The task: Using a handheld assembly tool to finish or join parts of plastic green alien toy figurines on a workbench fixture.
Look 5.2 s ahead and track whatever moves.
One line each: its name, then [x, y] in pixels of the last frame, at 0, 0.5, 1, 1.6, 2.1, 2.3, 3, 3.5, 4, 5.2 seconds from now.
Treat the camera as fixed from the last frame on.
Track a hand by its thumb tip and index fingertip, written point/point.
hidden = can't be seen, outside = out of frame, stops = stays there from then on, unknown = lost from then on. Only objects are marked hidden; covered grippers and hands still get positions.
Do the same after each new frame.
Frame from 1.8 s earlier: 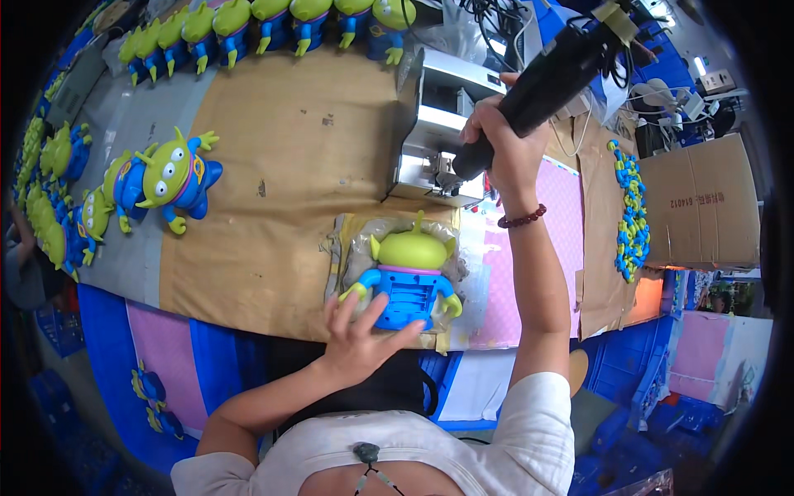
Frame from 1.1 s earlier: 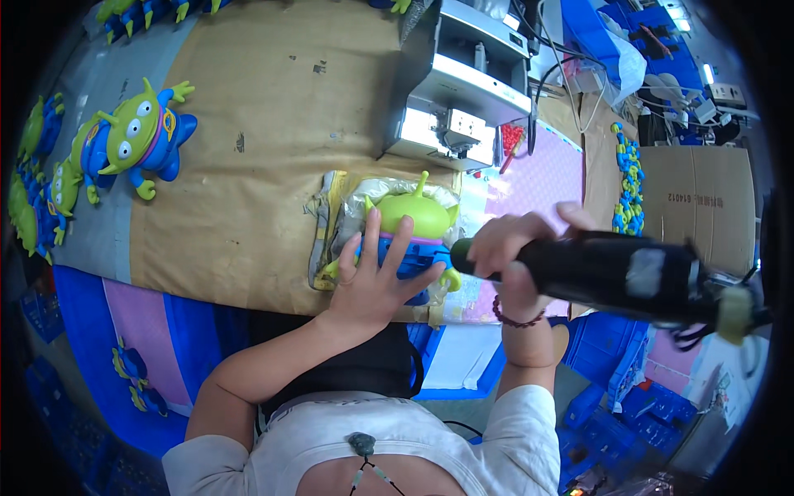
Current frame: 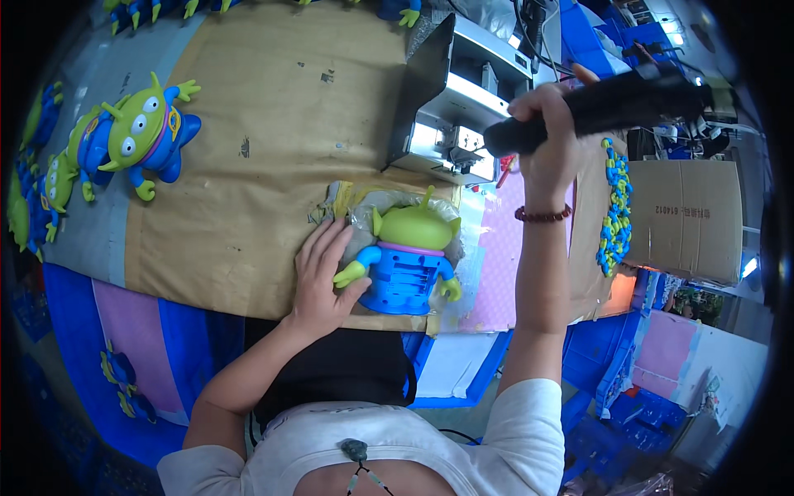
black electric screwdriver: [595, 109] [592, 234] [509, 304] [516, 298] [579, 93] [585, 113] [555, 377] [554, 368] [575, 82] [498, 395]
green alien toy figurine: [407, 255] [395, 256] [384, 250] [387, 252] [406, 260] [407, 261] [410, 262] [411, 259] [409, 259] [396, 264]
left hand: [370, 282]/[350, 231] [363, 279]/[362, 243] [369, 280]/[366, 244] [370, 284]/[362, 242] [380, 303]/[363, 254] [379, 301]/[364, 254] [379, 300]/[360, 256] [378, 300]/[362, 259] [377, 300]/[364, 258] [385, 303]/[367, 258]
right hand: [539, 89]/[566, 65] [543, 234]/[597, 132] [423, 304]/[488, 246] [422, 303]/[482, 248] [530, 84]/[551, 67] [539, 110]/[555, 80] [465, 362]/[524, 340] [464, 365]/[524, 324] [526, 84]/[546, 63] [406, 370]/[457, 357]

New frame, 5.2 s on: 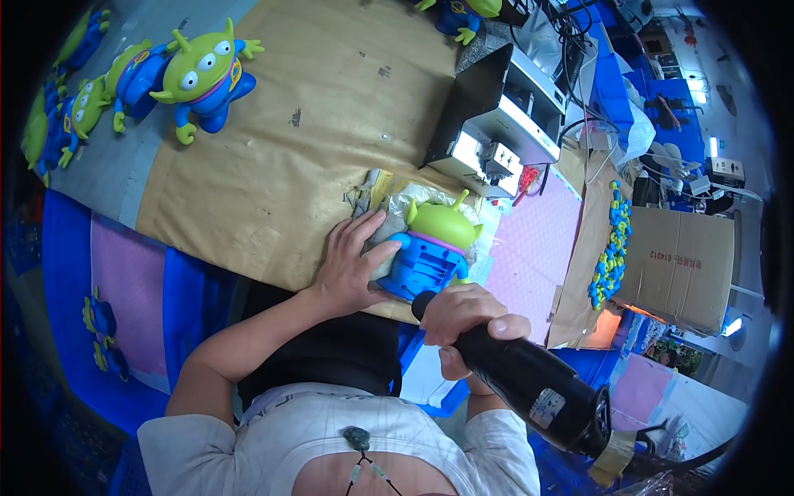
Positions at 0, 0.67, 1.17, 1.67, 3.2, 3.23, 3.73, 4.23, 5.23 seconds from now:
black electric screwdriver: [519, 372] [616, 306] [604, 251] [592, 211] [646, 195] [644, 187] [633, 208] [612, 301] [611, 272]
green alien toy figurine: [431, 250] [379, 67] hidden hidden outside stops
green alien toy figurine: [134, 77] [134, 77] [134, 77] [134, 77] [440, 248] [437, 253] [438, 250] [436, 246] [431, 253]
left hand: [401, 291]/[398, 243] [274, 88]/[298, 95] unknown
right hand: [429, 347]/[495, 327] [620, 304]/[631, 277] [622, 274]/[622, 272] [611, 259]/[605, 255] [594, 169]/[628, 155] [587, 157]/[621, 142] [591, 201]/[616, 157] [539, 283]/[603, 243] [596, 267]/[615, 235]

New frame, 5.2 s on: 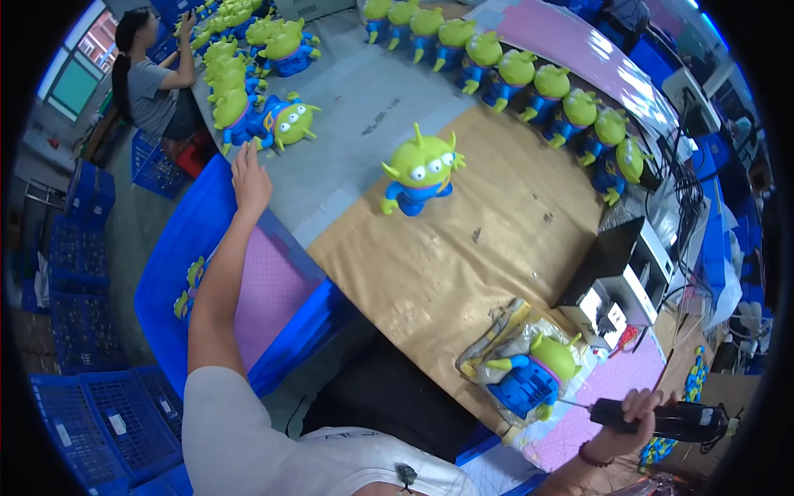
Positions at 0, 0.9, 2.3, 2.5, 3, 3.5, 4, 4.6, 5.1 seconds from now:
black electric screwdriver: [660, 419] [668, 401] [644, 421] [617, 418] [699, 398] [698, 364] [685, 357] [615, 414] [620, 411]
green alien toy figurine: [278, 123] [290, 70] [325, 76] stops
left hand: [265, 168]/[256, 147] [286, 94]/[261, 82] [493, 392]/[513, 353] [492, 395]/[514, 356] [494, 398]/[515, 356] [482, 392]/[524, 354] [485, 393]/[509, 352] [486, 396]/[515, 356] [489, 399]/[514, 355]
right hand: [650, 413]/[673, 390] [658, 391]/[680, 374] [589, 394]/[649, 368] [569, 396]/[626, 379] [703, 382]/[732, 364] [677, 330]/[712, 322] [664, 347]/[692, 314] [560, 398]/[613, 375] [562, 395]/[609, 379]

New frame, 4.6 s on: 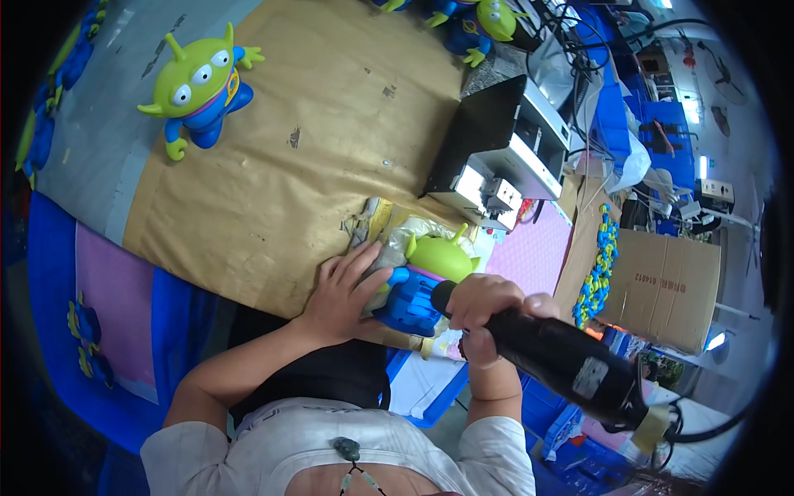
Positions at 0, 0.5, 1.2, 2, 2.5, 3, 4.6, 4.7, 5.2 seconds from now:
black electric screwdriver: [552, 352] [555, 340] [613, 195] [544, 408] [544, 399] [625, 187] [573, 398] [590, 396] [583, 340]
green alien toy figurine: [426, 283] [425, 285] [427, 285] [424, 285] [426, 283] [428, 286] [429, 289] [429, 288] [409, 348]
left hand: [379, 322]/[390, 272] [382, 324]/[388, 272] [372, 313]/[383, 267] [374, 314]/[380, 268] [375, 313]/[383, 265] [372, 315]/[383, 268] [399, 301]/[380, 263] [404, 296]/[381, 264] [358, 356]/[341, 340]
right hand: [464, 340]/[534, 299] [466, 328]/[527, 299] [581, 186]/[597, 159] [472, 391]/[535, 378] [470, 383]/[533, 365] [579, 171]/[602, 151] [499, 393]/[568, 351] [533, 395]/[594, 350] [583, 342]/[591, 313]

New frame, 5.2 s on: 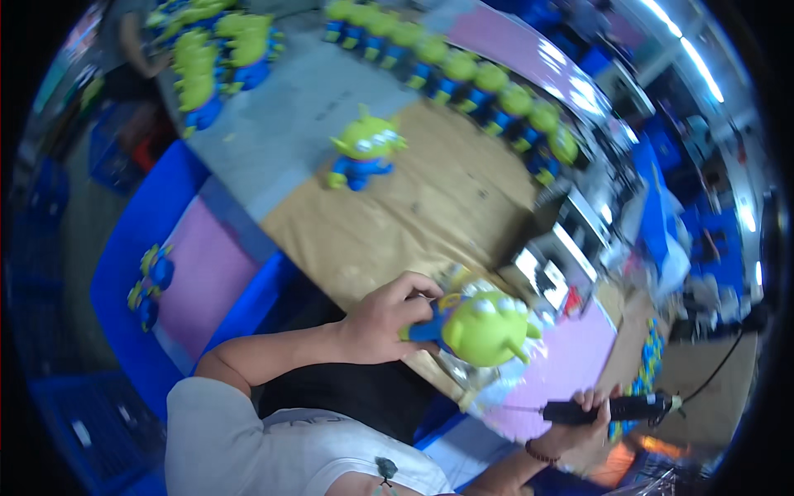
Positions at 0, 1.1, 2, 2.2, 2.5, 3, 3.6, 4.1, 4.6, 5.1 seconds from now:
black electric screwdriver: [608, 408] [580, 360] [620, 380] [644, 356] [638, 272] [642, 290] [616, 366] [577, 390] [647, 314] [640, 288]
green alien toy figurine: [469, 325] [267, 70] stops
green alien toy figurine: [365, 149] [365, 149] [488, 330] [484, 334] [485, 337] [495, 328] [490, 330] [485, 329] [497, 330] [496, 328]
left hand: [426, 343]/[423, 317] [313, 164]/[302, 147] [463, 359]/[465, 354] [452, 376]/[471, 376] [436, 349]/[463, 372] [454, 363]/[477, 364] [469, 369]/[488, 368] [466, 373]/[481, 370] [446, 367]/[468, 335] [435, 333]/[439, 271]
right hand: [607, 408]/[619, 385] [586, 358]/[589, 341] [607, 373]/[627, 354] [611, 322]/[647, 311] [600, 259]/[620, 248] [610, 287]/[632, 262] [562, 350]/[613, 318] [522, 363]/[572, 341] [608, 290]/[641, 272] [600, 279]/[628, 253]

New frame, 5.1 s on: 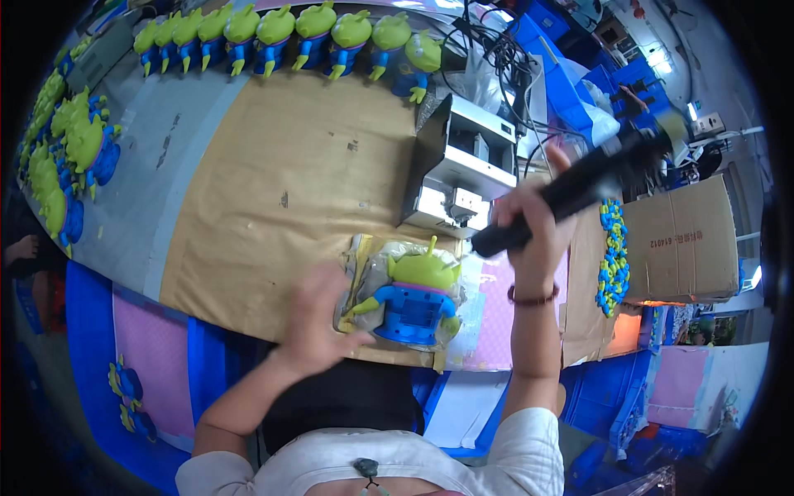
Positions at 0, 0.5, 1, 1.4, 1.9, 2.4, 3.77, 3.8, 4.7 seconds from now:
black electric screwdriver: [573, 188] [536, 297] [497, 316] [580, 255] [573, 179] [540, 148] [603, 236] [613, 233] [533, 262]
left hand: [355, 332]/[323, 268] [387, 337]/[368, 291] [388, 342]/[368, 297] [381, 339]/[368, 292] [377, 337]/[365, 290] [376, 336]/[366, 291] [376, 337]/[362, 302] [377, 337]/[363, 301] [462, 179]/[443, 145]
right hand: [514, 197]/[540, 149] [447, 301]/[501, 239] [427, 319]/[471, 280] [517, 239]/[565, 206] [519, 181]/[548, 145] [504, 158]/[521, 132] [598, 230]/[624, 196] [615, 224]/[640, 194] [489, 239]/[536, 219]

